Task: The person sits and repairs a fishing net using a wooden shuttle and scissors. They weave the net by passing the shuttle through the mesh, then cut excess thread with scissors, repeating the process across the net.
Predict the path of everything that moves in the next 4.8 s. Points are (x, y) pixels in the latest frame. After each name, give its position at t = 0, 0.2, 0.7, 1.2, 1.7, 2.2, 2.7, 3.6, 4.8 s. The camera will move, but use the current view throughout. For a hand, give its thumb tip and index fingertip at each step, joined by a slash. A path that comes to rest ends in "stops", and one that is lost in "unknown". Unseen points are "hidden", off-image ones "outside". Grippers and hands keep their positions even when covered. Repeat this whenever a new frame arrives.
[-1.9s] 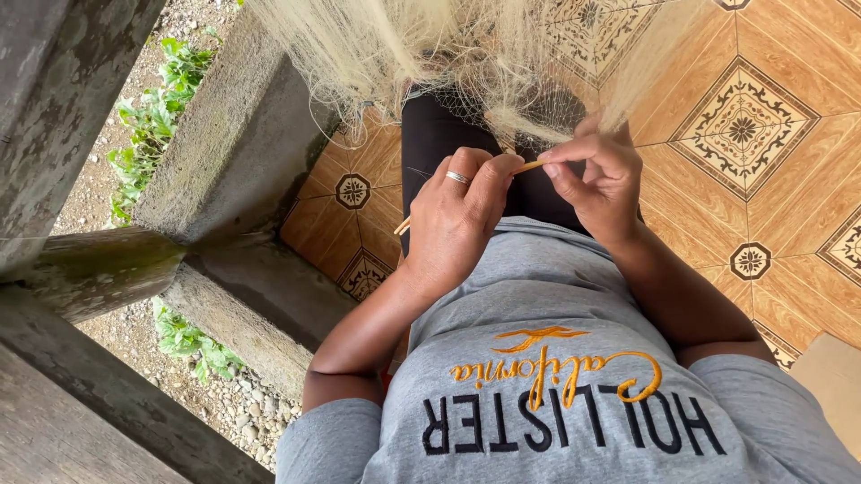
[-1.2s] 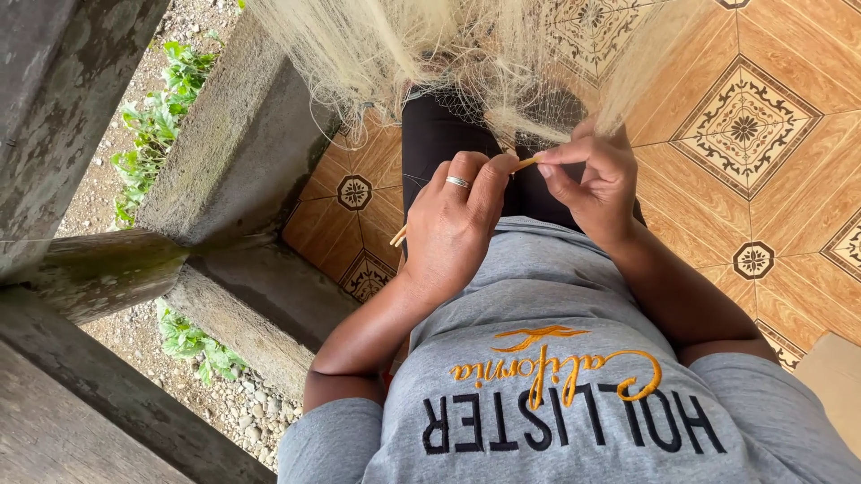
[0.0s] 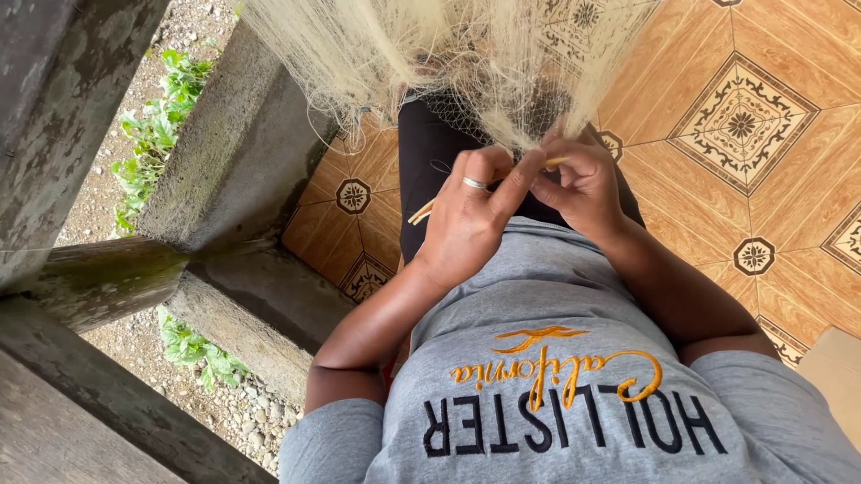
wooden netting shuttle: (484, 181) (498, 164) (592, 251) (535, 283) (490, 219) (503, 225) (501, 222) (504, 229) (482, 221)
left hand: (523, 173)/(541, 158) (537, 184)/(550, 185) (637, 314)/(632, 325) (552, 305)/(562, 297) (484, 202)/(480, 178) (519, 204)/(513, 179) (521, 203)/(517, 181) (531, 207)/(530, 187) (487, 218)/(481, 199)
right hand: (523, 183)/(527, 175) (526, 189)/(528, 173) (532, 178)/(531, 175) (538, 162)/(536, 160) (546, 168)/(546, 165) (550, 169)/(546, 168) (556, 172)/(554, 173) (558, 174)/(558, 177) (540, 167)/(537, 165)

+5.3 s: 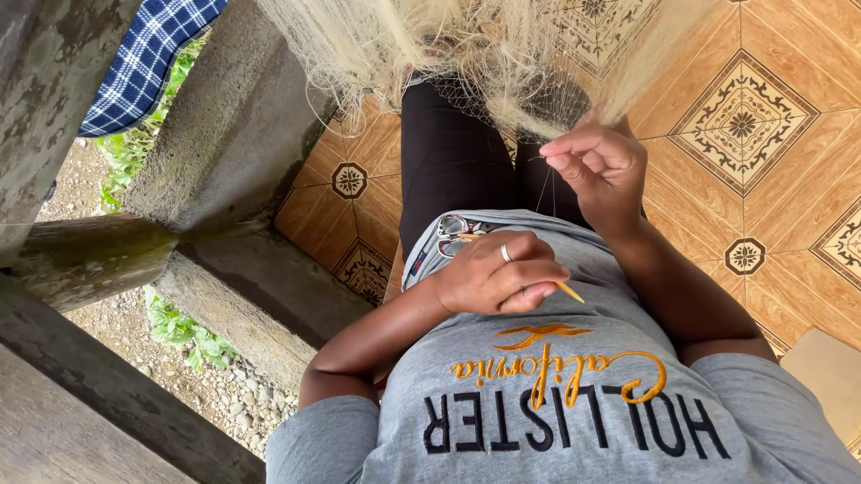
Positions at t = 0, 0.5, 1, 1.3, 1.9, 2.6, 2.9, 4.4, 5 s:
wooden netting shuttle: (522, 258) (471, 191) (479, 215) (485, 229) (482, 228) (511, 203) (521, 216) (477, 212) (487, 268)
cream nylon fishing net: (467, 56) (471, 54) (471, 54) (476, 55) (481, 59) (481, 57) stops
left hand: (546, 284)/(565, 269) (486, 173)/(483, 149) (525, 208)/(523, 204) (537, 233)/(523, 234) (522, 221)/(525, 197) (530, 204)/(524, 188) (546, 217)/(540, 218) (520, 214)/(501, 161) (529, 293)/(534, 284)
right hand: (551, 156)/(545, 150) (559, 143)/(553, 145) (557, 144)/(555, 139) (561, 143)/(558, 140) (566, 141)/(569, 140) (558, 151)/(559, 149) (554, 149)/(550, 152) (569, 135)/(571, 135) (568, 136)/(562, 136)

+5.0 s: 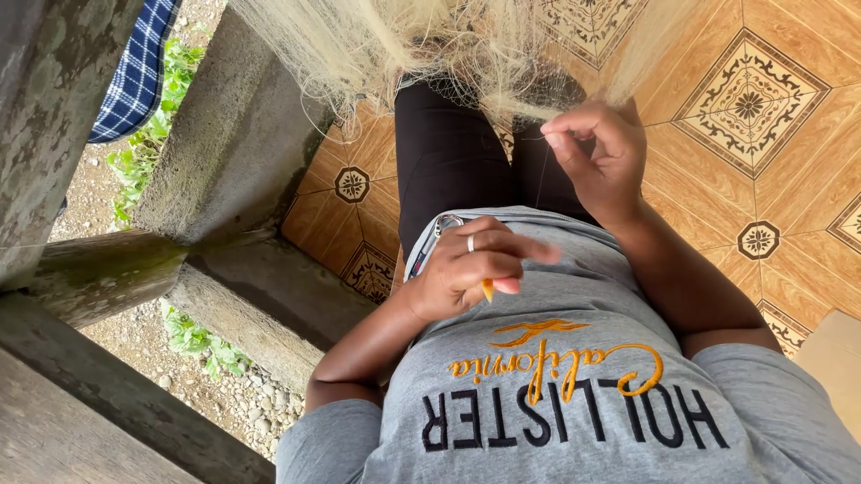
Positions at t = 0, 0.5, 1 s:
wooden netting shuttle: (474, 266) (454, 205) (447, 225)
left hand: (515, 288)/(522, 278) (486, 190)/(491, 171) (496, 213)/(479, 222)
right hand: (549, 129)/(544, 130) (538, 139)/(533, 138) (528, 142)/(532, 140)

